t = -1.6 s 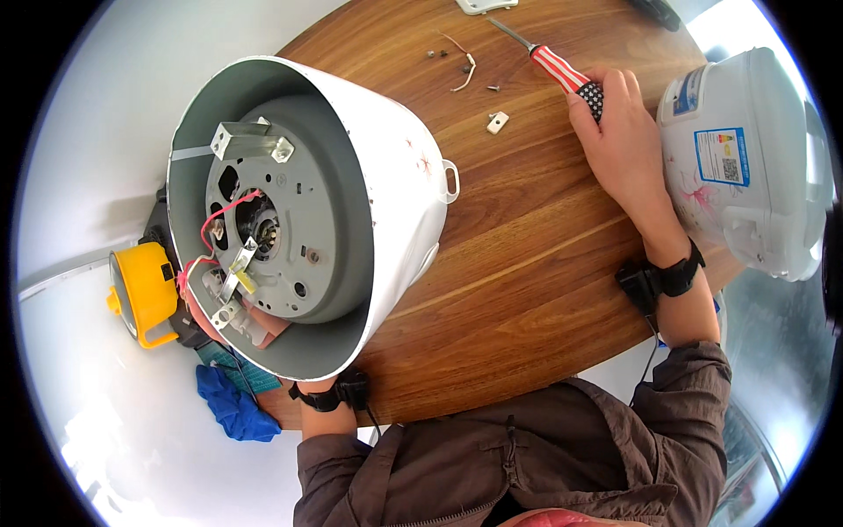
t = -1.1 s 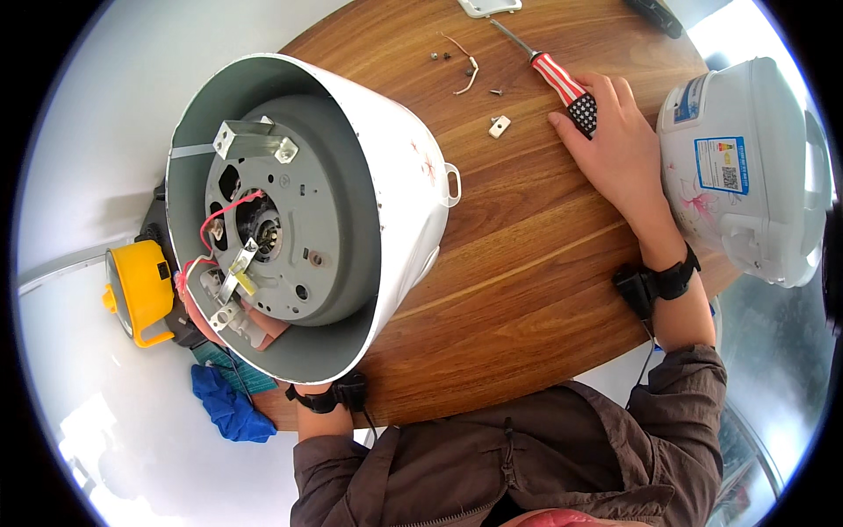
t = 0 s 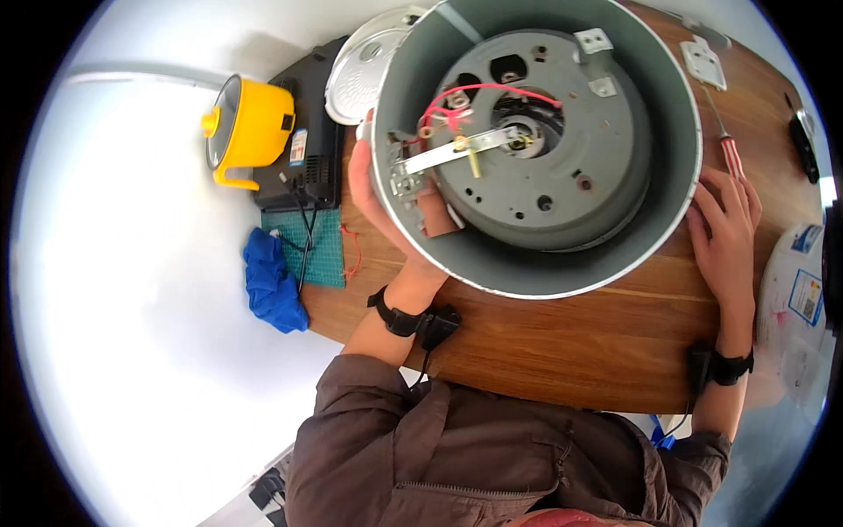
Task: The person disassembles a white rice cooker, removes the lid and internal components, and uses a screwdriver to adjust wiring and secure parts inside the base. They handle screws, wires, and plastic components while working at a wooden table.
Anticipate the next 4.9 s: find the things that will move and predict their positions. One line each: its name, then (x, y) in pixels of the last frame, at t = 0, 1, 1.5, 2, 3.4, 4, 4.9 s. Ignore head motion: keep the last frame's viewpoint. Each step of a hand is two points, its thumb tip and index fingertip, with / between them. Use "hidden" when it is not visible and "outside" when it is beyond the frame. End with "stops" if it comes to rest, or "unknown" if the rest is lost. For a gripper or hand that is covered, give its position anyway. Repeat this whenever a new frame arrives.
white rice cooker body: (533, 142) (504, 144) (512, 143) (510, 135) (514, 144) (515, 139) (524, 128)
curved white plastic handle: hidden (393, 199) (393, 199) (389, 189) (323, 235) (339, 234) (339, 234)
left hand: (432, 175)/(352, 139) (470, 165)/(394, 125) (511, 165)/(425, 112) (512, 154)/(429, 111) (526, 156)/(438, 109) (525, 158)/(444, 108) (534, 161)/(456, 106)
right hand: (699, 209)/(696, 183) (784, 167)/(792, 132) (421, 278)/(399, 264) (427, 238)/(421, 225) (379, 276)/(367, 268) (390, 247)/(382, 241) (436, 197)/(432, 192)

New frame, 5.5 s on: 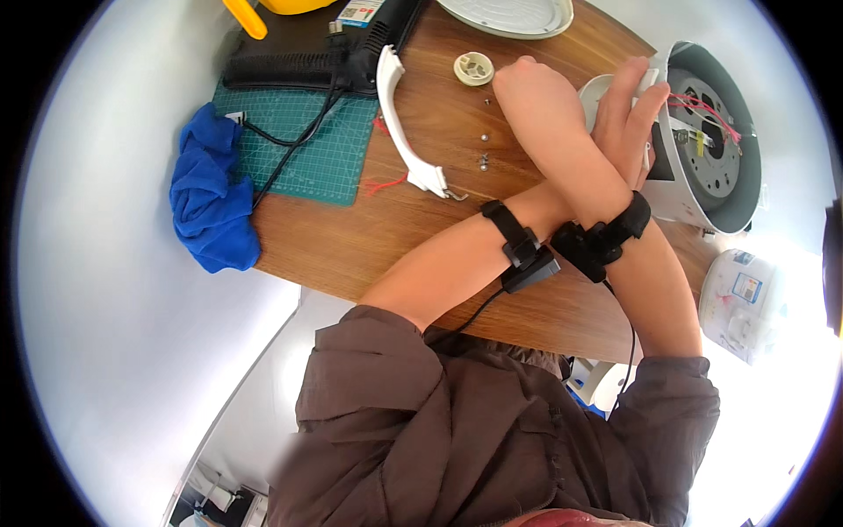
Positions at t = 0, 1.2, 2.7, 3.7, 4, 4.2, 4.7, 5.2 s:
small metal screw: hidden (713, 206) (698, 251) (710, 246) (714, 244) (716, 243) (650, 200) (576, 164)
left hand: (642, 133)/(660, 91) (631, 130)/(644, 80) (651, 154)/(627, 71) (650, 154)/(622, 74) (647, 143)/(629, 74) (643, 136)/(648, 87) (634, 152)/(664, 99) (650, 144)/(669, 100)
right hand: (520, 98)/(519, 90) (709, 212)/(727, 207) (698, 243)/(726, 245) (703, 233)/(728, 234) (705, 234)/(729, 234) (704, 233)/(727, 233) (566, 214)/(562, 196) (521, 146)/(521, 143)

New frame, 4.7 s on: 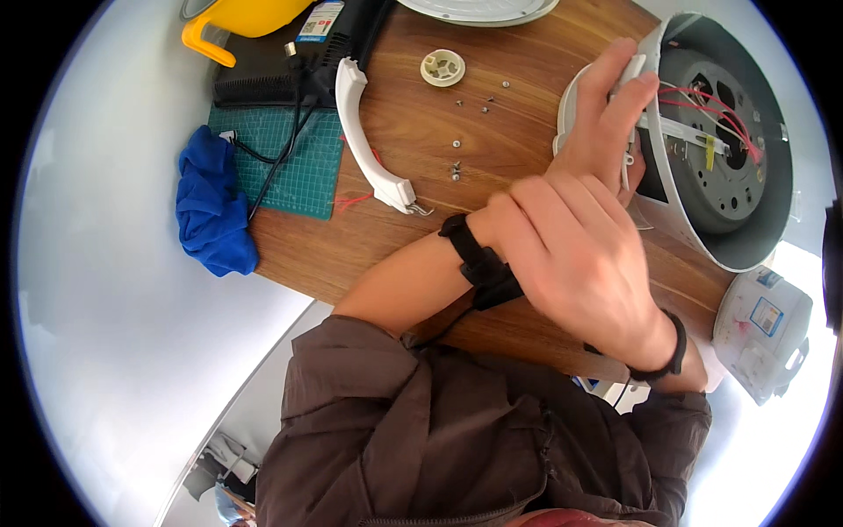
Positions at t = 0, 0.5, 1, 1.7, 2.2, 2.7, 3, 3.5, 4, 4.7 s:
white rice cooker body: (692, 142) (677, 140) (683, 137) (684, 138) (712, 145) (706, 156) (698, 146) (679, 130) stops
stars-and-stripes screwdriver: (749, 231) (749, 231) (749, 231) (749, 231) (749, 231) (749, 231) (749, 231) (749, 231) (741, 193) (714, 272)
small metal screw: (640, 213) (553, 169) (484, 144) (484, 144) (484, 144) hidden hidden hidden hidden hidden
small metal screw: (489, 99) (489, 99) (489, 99) (483, 95) (476, 92) (602, 173) (640, 207) (675, 244) stops
left hand: (627, 150)/(648, 83) (645, 140)/(656, 84) (663, 133)/(657, 72) (658, 135)/(656, 83) (679, 129)/(662, 58) (625, 126)/(624, 59) (620, 127)/(608, 50) (613, 125)/(595, 45) (621, 125)/(580, 37) (625, 126)/(594, 41)
right hand: (525, 236)/(516, 217) (494, 150)/(495, 146) (517, 91)/(509, 84) (509, 98)/(512, 94) (493, 104)/(482, 88) (643, 289)/(651, 295) (672, 268)/(678, 268) (694, 248)/(698, 248) (727, 187)/(735, 182) (695, 279)/(697, 265)

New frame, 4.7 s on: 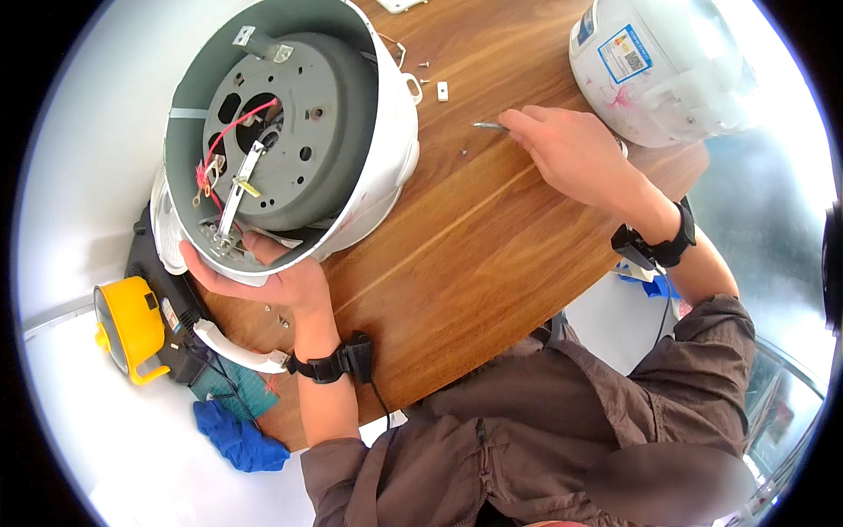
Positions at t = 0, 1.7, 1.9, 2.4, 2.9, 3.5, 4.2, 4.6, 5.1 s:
white rice cooker body: (290, 138) (296, 158) (295, 156) (291, 143) stops
stars-and-stripes screwdriver: (503, 128) (492, 145) (491, 150) (457, 202) (441, 199) (423, 214) (414, 226) (411, 233) (399, 248)
small metal screw: (464, 152) (475, 140) (477, 142) (486, 127) (463, 111) (445, 132) (443, 139) (442, 140) (423, 175)
right hand: (531, 139)/(518, 127) (513, 150)/(523, 147) (506, 155)/(515, 152) (482, 158)/(461, 183) (470, 146)/(432, 126) (464, 126)/(431, 128) (453, 137)/(429, 138) (452, 140)/(426, 145) (440, 192)/(421, 170)

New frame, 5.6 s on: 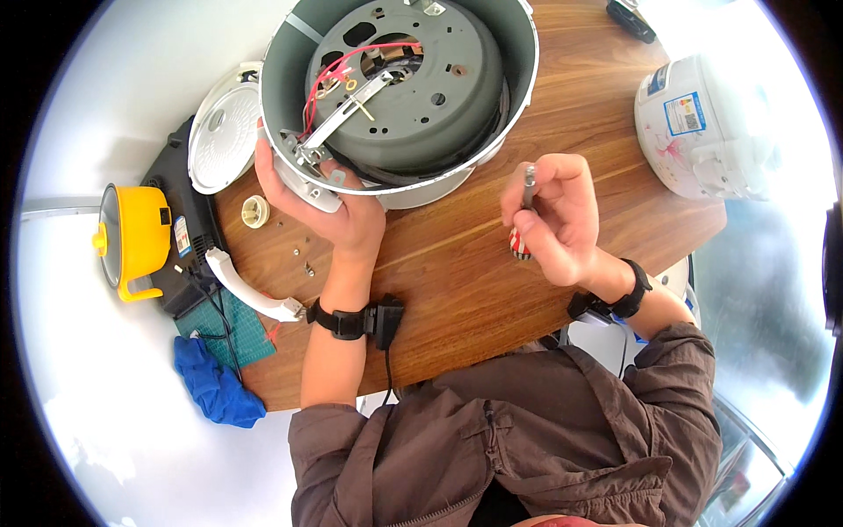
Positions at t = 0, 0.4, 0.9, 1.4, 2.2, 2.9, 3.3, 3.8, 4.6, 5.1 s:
white rice cooker body: (398, 90) (396, 93) (397, 93) (397, 88) (398, 93) (399, 103) (411, 123) (411, 126) (421, 136) (416, 130)
stars-and-stripes screwdriver: (523, 224) (527, 219) (531, 216) (613, 161) (527, 133) (512, 142) (489, 156) (473, 168) (456, 169) (445, 166)
small metal screw: (531, 170) (592, 195) (596, 204) (527, 189) (382, 172) (360, 184) (352, 183) (347, 192) hidden hidden
left hand: (329, 156)/(258, 142) (333, 152)/(255, 142) (329, 158)/(257, 141) (330, 158)/(263, 143) (350, 161)/(273, 152) (349, 158)/(286, 151) (276, 185)/(280, 136) (263, 191)/(265, 145) (259, 198)/(279, 158) (260, 188)/(271, 152)
right hand: (520, 215)/(531, 176) (537, 207)/(542, 188) (502, 230)/(506, 206) (567, 185)/(569, 128) (582, 150)/(533, 88) (576, 157)/(519, 91) (559, 176)/(510, 112) (539, 185)/(495, 126) (529, 172)/(480, 120) (521, 169)/(469, 122)

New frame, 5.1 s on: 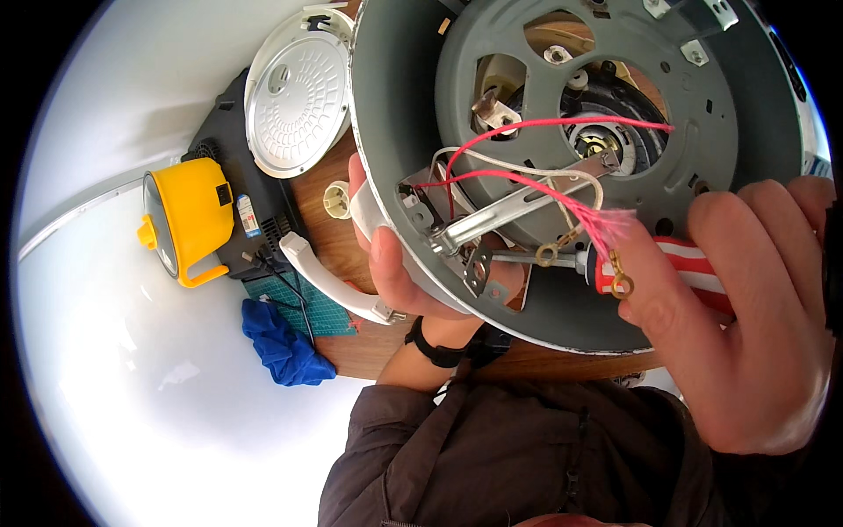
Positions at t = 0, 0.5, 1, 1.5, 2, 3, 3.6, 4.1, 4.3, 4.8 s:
white rice cooker body: (577, 166) (578, 159) (549, 203) (553, 197) (546, 197) (565, 188) (569, 198) (575, 195) (578, 199) (589, 179)
stars-and-stripes screwdriver: (616, 267) (623, 249) (655, 219) (671, 196) (663, 173) (678, 173) (678, 167) (667, 186) (674, 186) (661, 191)
left hand: (359, 230)/(363, 145) (390, 227)/(355, 161) (487, 199)/(380, 193) (484, 207)/(390, 177) (480, 212)/(387, 177) (490, 204)/(396, 175) (493, 208)/(395, 181) (499, 207)/(391, 183) (496, 209)/(393, 185) (488, 212)/(396, 184)
right hand: (686, 293)/(674, 259) (721, 265)/(696, 224) (724, 251)/(695, 209) (735, 239)/(735, 162) (763, 220)/(757, 101) (787, 212)/(775, 88) (782, 189)/(764, 95) (768, 218)/(756, 115) (762, 214)/(752, 137) (766, 223)/(756, 160)

